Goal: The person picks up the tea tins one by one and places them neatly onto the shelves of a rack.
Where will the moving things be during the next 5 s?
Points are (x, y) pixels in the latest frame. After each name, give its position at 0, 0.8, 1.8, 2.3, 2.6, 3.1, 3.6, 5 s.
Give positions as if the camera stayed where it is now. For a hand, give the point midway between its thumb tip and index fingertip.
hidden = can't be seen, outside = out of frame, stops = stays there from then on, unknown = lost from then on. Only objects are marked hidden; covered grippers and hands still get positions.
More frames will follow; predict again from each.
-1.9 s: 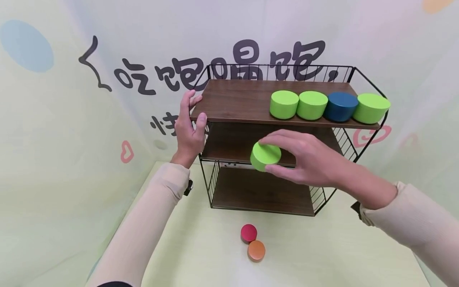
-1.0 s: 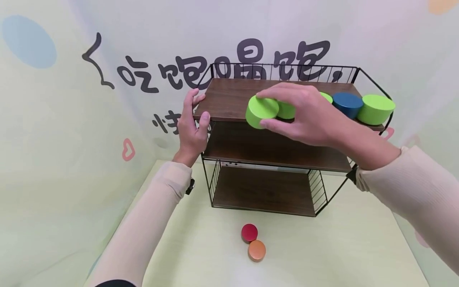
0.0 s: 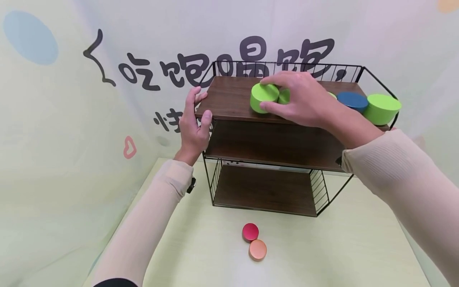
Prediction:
right hand: (255, 95) (256, 92) (257, 141) (258, 170) (258, 181) (255, 202) (256, 223) (250, 250)

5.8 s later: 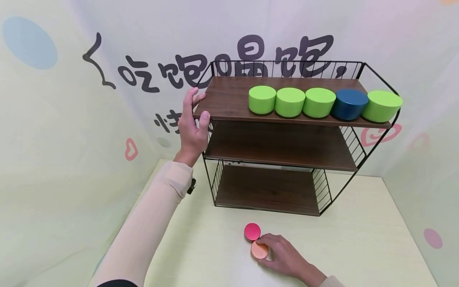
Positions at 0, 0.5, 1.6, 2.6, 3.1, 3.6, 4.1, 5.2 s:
orange round tea tin: (260, 250) (259, 251) (249, 253) (251, 206) (249, 191) (248, 172) (241, 158) (233, 100)
right hand: (251, 251) (251, 251) (240, 251) (243, 208) (242, 193) (240, 175) (232, 163) (224, 101)

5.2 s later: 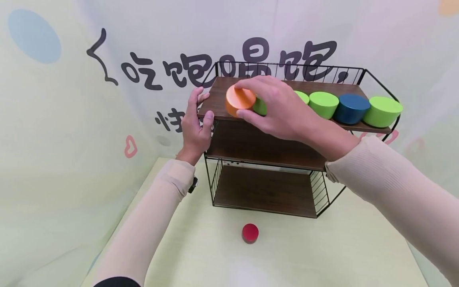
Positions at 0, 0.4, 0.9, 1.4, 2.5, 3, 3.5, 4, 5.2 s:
right hand: (230, 102) (230, 97) (230, 95) (230, 96) (247, 83) (257, 110) (256, 146) (249, 177) (243, 220)

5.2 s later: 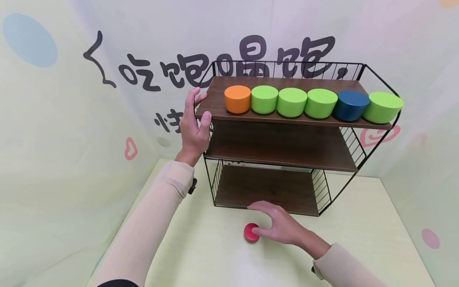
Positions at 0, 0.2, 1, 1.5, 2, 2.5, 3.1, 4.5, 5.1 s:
red round tea tin: (252, 232) (252, 232) (252, 232) (252, 231) (252, 231) (252, 232) (252, 232) (242, 207) (240, 193)
right hand: (244, 219) (244, 223) (244, 232) (244, 234) (244, 235) (244, 234) (244, 234) (235, 208) (234, 194)

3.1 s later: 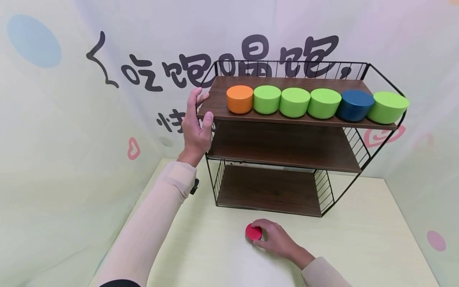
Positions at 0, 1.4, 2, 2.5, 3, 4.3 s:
red round tea tin: (254, 233) (245, 207) (244, 193) (240, 184) (231, 168) (212, 93)
right hand: (246, 234) (237, 208) (236, 194) (232, 185) (223, 169) (203, 93)

